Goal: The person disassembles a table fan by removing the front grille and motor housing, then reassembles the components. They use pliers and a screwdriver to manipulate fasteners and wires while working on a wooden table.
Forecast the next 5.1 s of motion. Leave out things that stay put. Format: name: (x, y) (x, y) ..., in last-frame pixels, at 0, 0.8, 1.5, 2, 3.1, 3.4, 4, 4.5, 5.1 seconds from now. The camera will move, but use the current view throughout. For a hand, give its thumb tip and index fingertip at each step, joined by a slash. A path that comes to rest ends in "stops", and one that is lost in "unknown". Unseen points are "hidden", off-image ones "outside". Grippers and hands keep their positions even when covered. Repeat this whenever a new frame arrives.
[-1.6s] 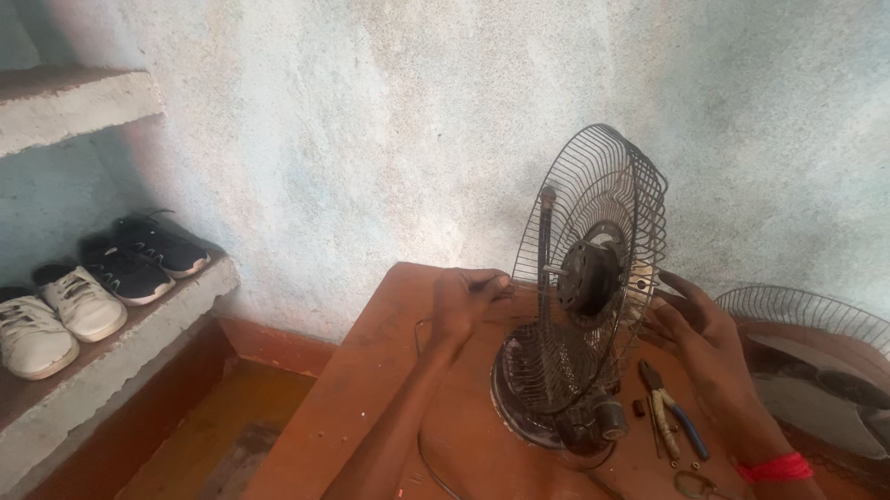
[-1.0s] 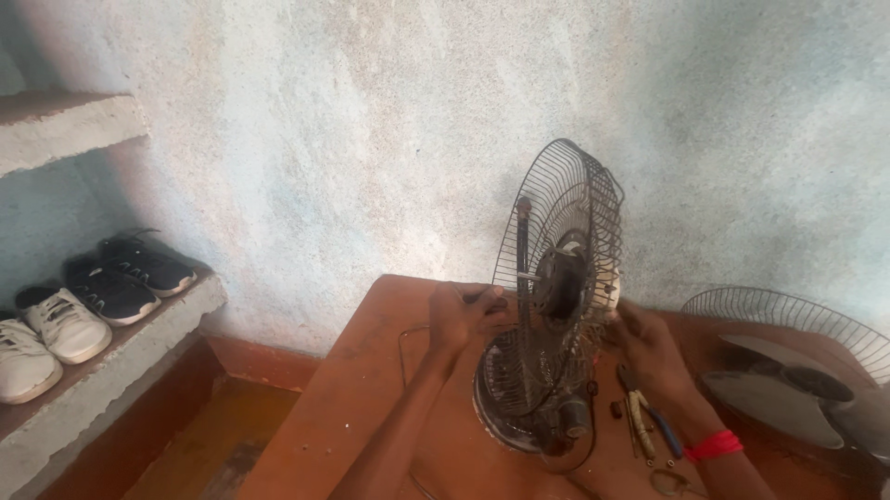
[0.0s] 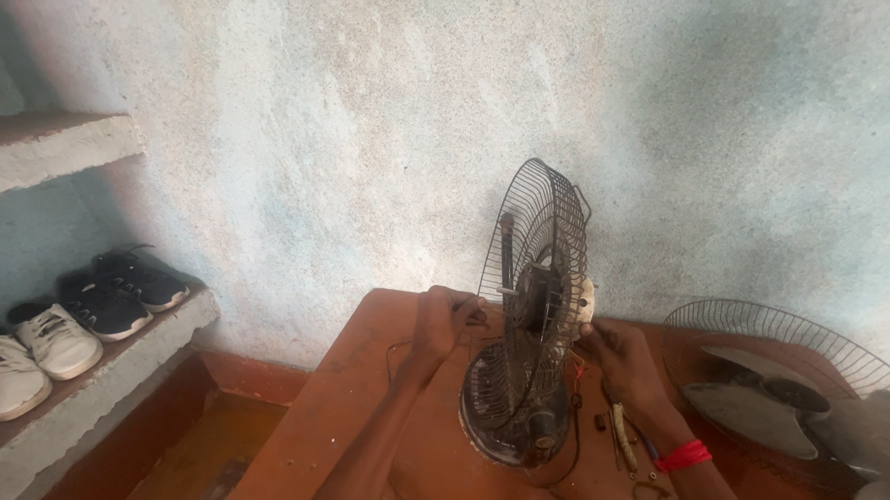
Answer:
left hand: (483, 299)/(485, 307) (480, 303)/(490, 310) (479, 310)/(491, 317) (482, 372)/(484, 356) (544, 442)/(512, 397) (560, 454)/(522, 405) (480, 310)/(469, 280) (527, 346)/(541, 264) (532, 339)/(544, 271)
right hand: (583, 326)/(567, 330) (565, 327)/(591, 278) (592, 322)/(632, 292) (508, 373)/(581, 309) (666, 334)/(640, 268) (656, 317)/(634, 255) (526, 372)/(539, 343) (520, 357)/(527, 345) (531, 367)/(538, 349)

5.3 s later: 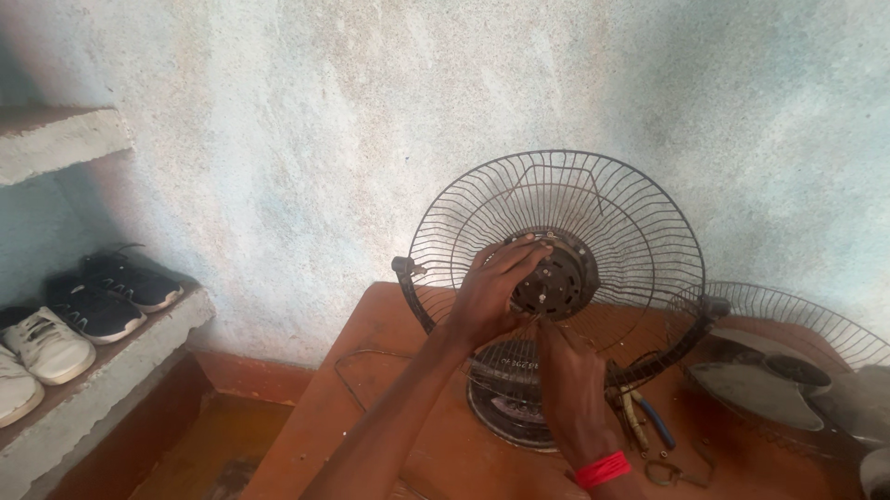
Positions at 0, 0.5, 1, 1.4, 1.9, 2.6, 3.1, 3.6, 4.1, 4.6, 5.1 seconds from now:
left hand: (542, 318)/(547, 250) (546, 325)/(542, 249) (537, 318)/(542, 248) (531, 316)/(543, 252) (535, 305)/(544, 245) (537, 302)/(545, 247) (531, 317)/(542, 246) (530, 299)/(546, 248) (535, 298)/(543, 246) (482, 252)/(483, 222) (416, 264)/(419, 229)
right hand: (546, 344)/(544, 332) (524, 337)/(528, 318) (551, 335)/(548, 318) (540, 330)/(540, 333) (536, 320)/(535, 324) (527, 326)/(524, 317) (528, 338)/(527, 317) (544, 359)/(537, 344) (519, 344)/(513, 337) (537, 340)/(546, 338) (547, 352)/(546, 331)

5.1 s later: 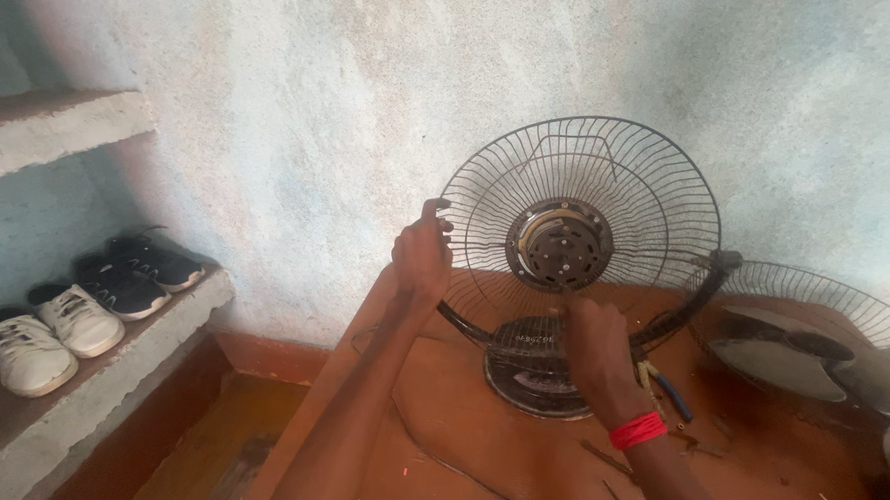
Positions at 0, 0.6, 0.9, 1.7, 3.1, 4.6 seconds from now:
black table fan with wire rear grille: (559, 260) (546, 254) (540, 248) (543, 259) stops
left hand: (436, 238)/(440, 204) (437, 228)/(436, 229) (457, 229)/(465, 225) (485, 237)/(509, 244) (446, 259)/(474, 264) (433, 257)/(464, 265)
right hand: (565, 325)/(564, 305) (579, 303)/(572, 287) (587, 296)/(578, 272) (593, 313)/(575, 281) (579, 306)/(574, 299) (585, 301)/(584, 305)

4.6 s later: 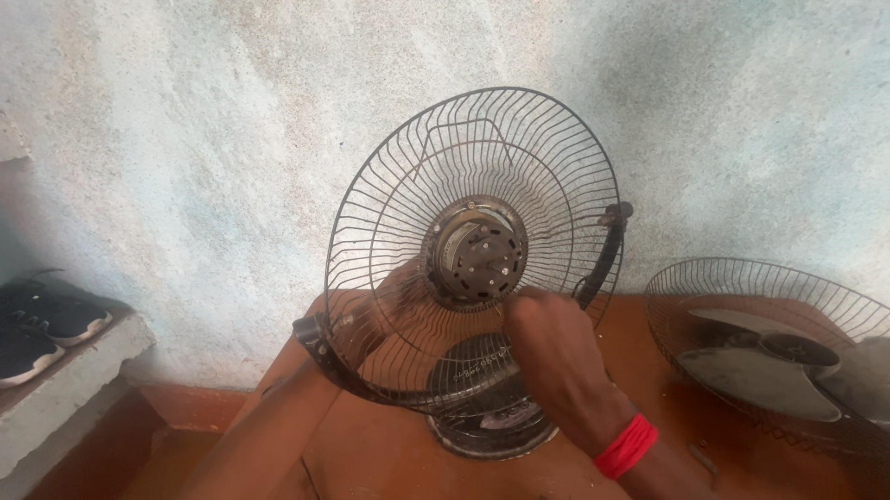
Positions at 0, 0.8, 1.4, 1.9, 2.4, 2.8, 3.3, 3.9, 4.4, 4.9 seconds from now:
left hand: (361, 283)/(401, 288) (365, 282)/(406, 288) (361, 278)/(406, 284) (367, 271)/(415, 278) (395, 237)/(444, 252) (332, 150)/(418, 192) (392, 174)/(435, 229) (412, 198)/(429, 217) (422, 245)/(435, 235) (423, 242)/(437, 236)
right hand: (524, 323)/(524, 327) (505, 305)/(505, 307) (523, 326)/(525, 331) (509, 320)/(519, 328) (568, 317)/(568, 310) (537, 312)/(532, 294) (500, 303)/(495, 285) (501, 308)/(493, 298) (489, 288)/(479, 284) (476, 280)/(470, 277)

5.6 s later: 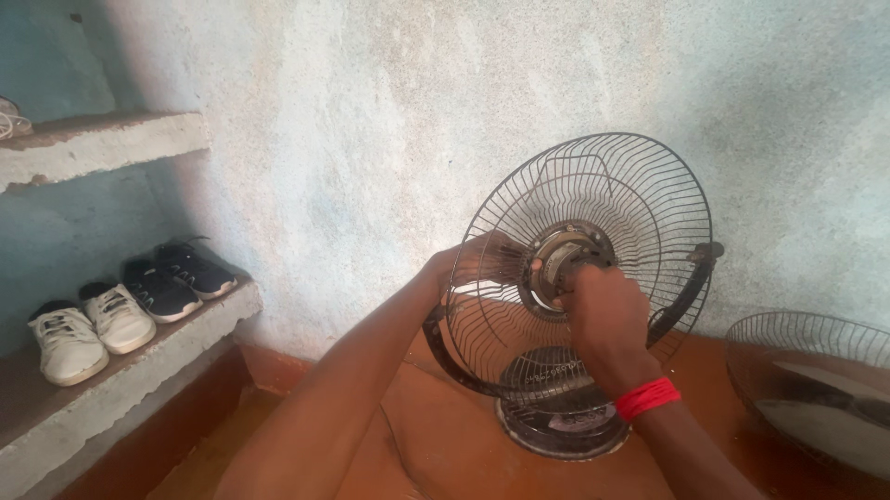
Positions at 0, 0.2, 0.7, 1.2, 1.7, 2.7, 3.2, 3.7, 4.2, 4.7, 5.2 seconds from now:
black table fan with wire rear grille: (567, 285) (568, 285) (565, 281) (560, 281) (562, 284) (598, 308) stops
left hand: (527, 271)/(529, 274) (526, 272)/(532, 269) (527, 268)/(522, 274) (520, 269)/(523, 270) (502, 244)/(504, 250) (537, 308)/(533, 280) (571, 328)/(549, 253) (584, 323)/(523, 256) (602, 337)/(525, 271) (593, 337)/(527, 273) (595, 342)/(531, 270)
right hand: (561, 292)/(565, 293) (549, 296)/(557, 298) (552, 287)/(554, 287) (552, 283)/(557, 285) (561, 290)/(563, 285) (635, 323)/(623, 294) (635, 314)/(637, 313) (632, 308)/(617, 303) (649, 295)/(639, 305) (645, 295)/(640, 293) (650, 288)/(639, 272)

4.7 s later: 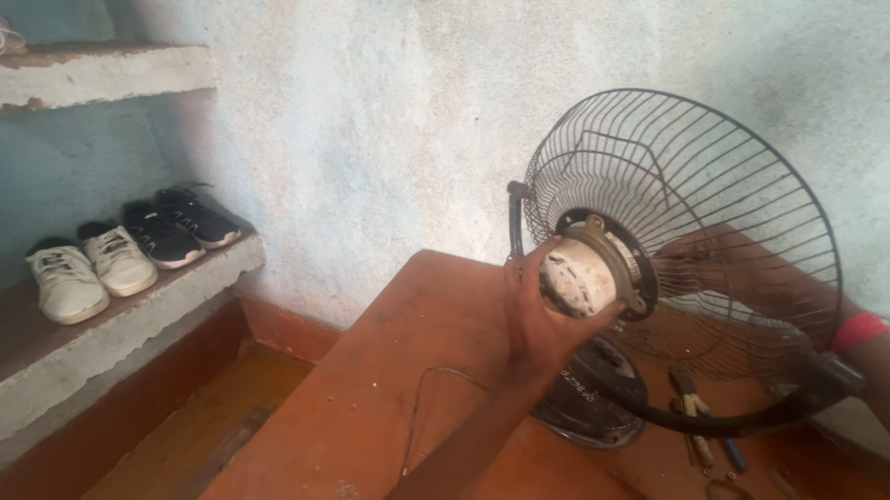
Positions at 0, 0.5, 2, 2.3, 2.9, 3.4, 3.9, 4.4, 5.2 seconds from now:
black table fan with wire rear grille: (629, 278) (633, 275) (619, 275) (599, 271) stops
left hand: (619, 308)/(554, 239) (621, 313)/(559, 236) (607, 301)/(551, 219) (586, 297)/(538, 211) (577, 297)/(512, 217) (567, 288)/(516, 227) (547, 283)/(495, 242) (664, 452)/(640, 475) (731, 473)/(727, 458)
right hand: (671, 270)/(663, 267) (677, 262)/(666, 246) (680, 298)/(645, 279) (647, 297)/(627, 284) (651, 337)/(621, 273) (658, 349)/(616, 280) (664, 317)/(655, 276) (738, 418)/(728, 393) (765, 486)/(748, 465)

